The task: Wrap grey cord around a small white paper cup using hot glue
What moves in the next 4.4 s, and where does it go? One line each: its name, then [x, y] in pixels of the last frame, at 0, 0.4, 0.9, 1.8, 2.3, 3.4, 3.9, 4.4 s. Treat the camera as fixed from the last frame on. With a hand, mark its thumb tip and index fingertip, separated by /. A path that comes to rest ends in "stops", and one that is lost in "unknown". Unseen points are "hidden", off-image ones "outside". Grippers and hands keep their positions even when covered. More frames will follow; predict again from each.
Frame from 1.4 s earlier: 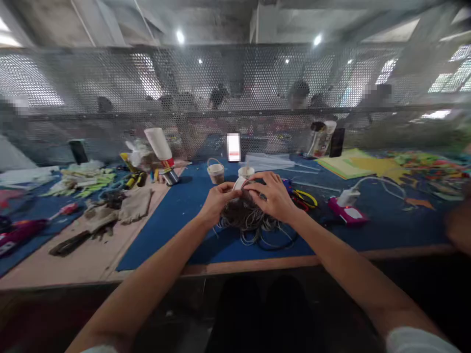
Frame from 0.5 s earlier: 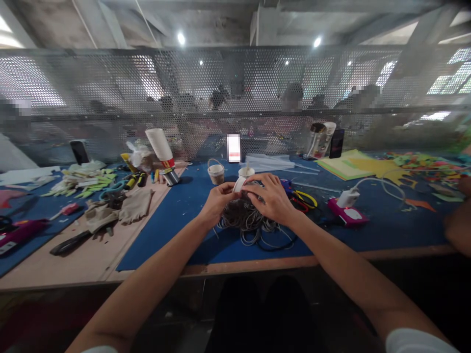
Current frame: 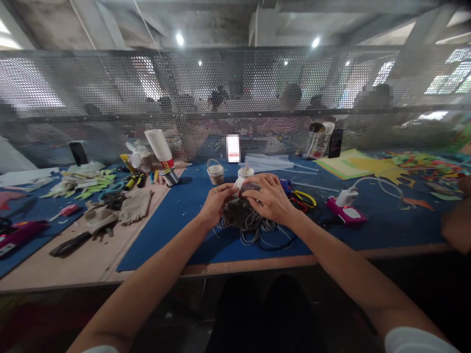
white paper cup wrapped in grey cord: [244, 187] [242, 186] [244, 182] [245, 182] [245, 184] [239, 178] stops
blue hot glue gun: [286, 184] [286, 184] [286, 184] [286, 184] [286, 184] [286, 184] [280, 183] [279, 157]
left hand: [240, 189]/[240, 188] [238, 188]/[239, 187] [238, 188]/[238, 187] [242, 190]/[242, 185] [242, 190]/[241, 187] [233, 180]/[236, 176] stops
right hand: [250, 197]/[243, 196] [254, 194]/[245, 190] [251, 190]/[254, 171] [253, 192]/[251, 175] [252, 194]/[250, 176] [292, 182]/[294, 183] [280, 185]/[289, 189] [286, 164]/[290, 164]

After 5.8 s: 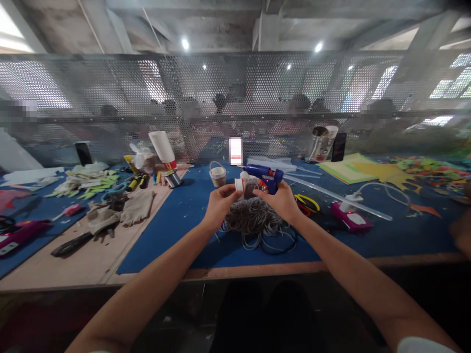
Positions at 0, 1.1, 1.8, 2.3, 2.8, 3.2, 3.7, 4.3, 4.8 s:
white paper cup wrapped in grey cord: [246, 187] [236, 182] [232, 178] stops
blue hot glue gun: [266, 176] [263, 176] [258, 182] stops
left hand: [244, 191]/[243, 188] [237, 188]/[235, 180] [232, 188]/[231, 180] stops
right hand: [255, 190]/[260, 185] [258, 187]/[256, 189] [254, 192]/[257, 189] [254, 191]/[256, 192] stops

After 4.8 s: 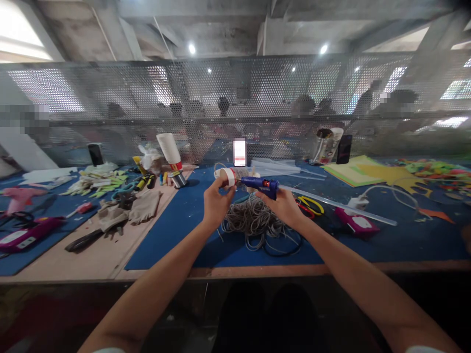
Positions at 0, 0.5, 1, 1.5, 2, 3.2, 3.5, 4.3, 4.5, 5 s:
blue hot glue gun: [261, 185] [260, 187] [259, 187] [259, 186] [267, 179] [268, 180] [268, 180] [267, 178] [266, 177] [284, 173]
right hand: [257, 194]/[259, 194] [257, 195]/[258, 192] [257, 195]/[258, 193] [257, 195]/[258, 192] [260, 188]/[263, 196] [262, 188]/[268, 199] [262, 188]/[267, 199] [261, 189]/[265, 197] [265, 186]/[268, 191] [280, 179]/[281, 184]

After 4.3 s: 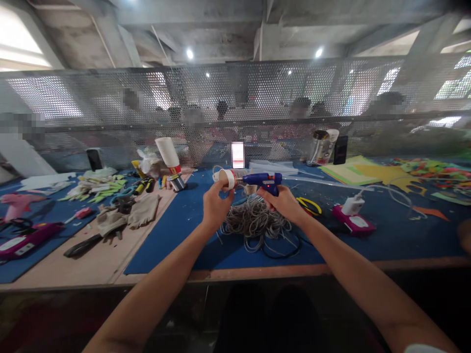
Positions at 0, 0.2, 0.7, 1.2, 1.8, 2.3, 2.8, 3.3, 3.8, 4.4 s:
white paper cup wrapped in grey cord: [235, 178] [235, 179] [235, 181] [238, 182] [241, 184] [244, 187] [246, 188] [250, 190] stops
blue hot glue gun: [263, 180] [263, 179] [281, 174] [285, 186] [280, 189] [292, 190] stops
left hand: [232, 190]/[232, 183] [232, 191]/[233, 183] [234, 190]/[233, 181] [235, 191]/[234, 182] [239, 193]/[238, 183] [242, 195]/[241, 184] [243, 197]/[243, 186] [245, 199]/[247, 190] [247, 202]/[249, 192] [247, 202]/[250, 193]
right hand: [258, 191]/[263, 198] [262, 188]/[265, 193] [277, 180]/[278, 186] [283, 188]/[292, 194] [286, 182]/[291, 185] [255, 196]/[259, 196] [251, 175]/[253, 176] [256, 175]/[255, 177] stops

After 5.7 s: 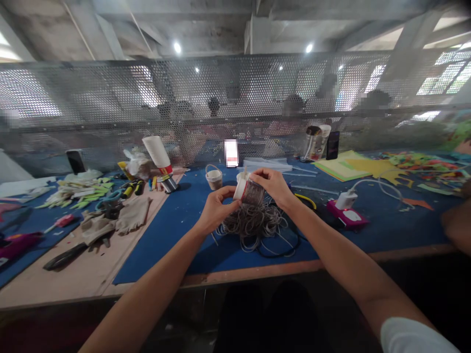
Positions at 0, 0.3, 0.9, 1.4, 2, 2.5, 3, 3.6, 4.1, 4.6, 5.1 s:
white paper cup wrapped in grey cord: [248, 190] [248, 190] [247, 189] [245, 179] [242, 182] [237, 186] [238, 187] [232, 183] stops
blue hot glue gun: [288, 186] [288, 186] [288, 186] [288, 186] [288, 186] [288, 186] [288, 186] [288, 186] [283, 188] [283, 179] [272, 164]
left hand: [242, 202]/[244, 193] [241, 202]/[244, 194] [240, 200]/[241, 190] [224, 185]/[226, 180] [223, 182]/[226, 183] [229, 187]/[230, 186] [231, 188]/[231, 187] [224, 184]/[224, 184] [227, 185]/[226, 183] [228, 186]/[229, 184] [229, 188]/[230, 186]
right hand: [251, 177]/[251, 178] [251, 178]/[251, 180] [252, 175]/[250, 180] [247, 180]/[247, 171] [243, 189]/[245, 173] [242, 188]/[242, 176] [248, 182]/[247, 184] [250, 183]/[249, 183] [287, 181]/[291, 186] [286, 182]/[292, 189] [275, 174]/[282, 169]

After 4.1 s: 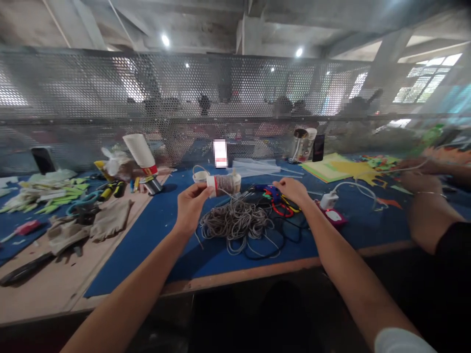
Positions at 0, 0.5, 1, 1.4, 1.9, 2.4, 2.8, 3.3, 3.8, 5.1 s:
blue hot glue gun: [271, 190] [270, 180] [259, 167] [250, 179] [247, 185] [247, 185] [246, 186] stops
right hand: [274, 183]/[279, 188] [274, 183]/[280, 190] [261, 177]/[268, 172] [250, 188]/[249, 186] [245, 193]/[249, 195] stops

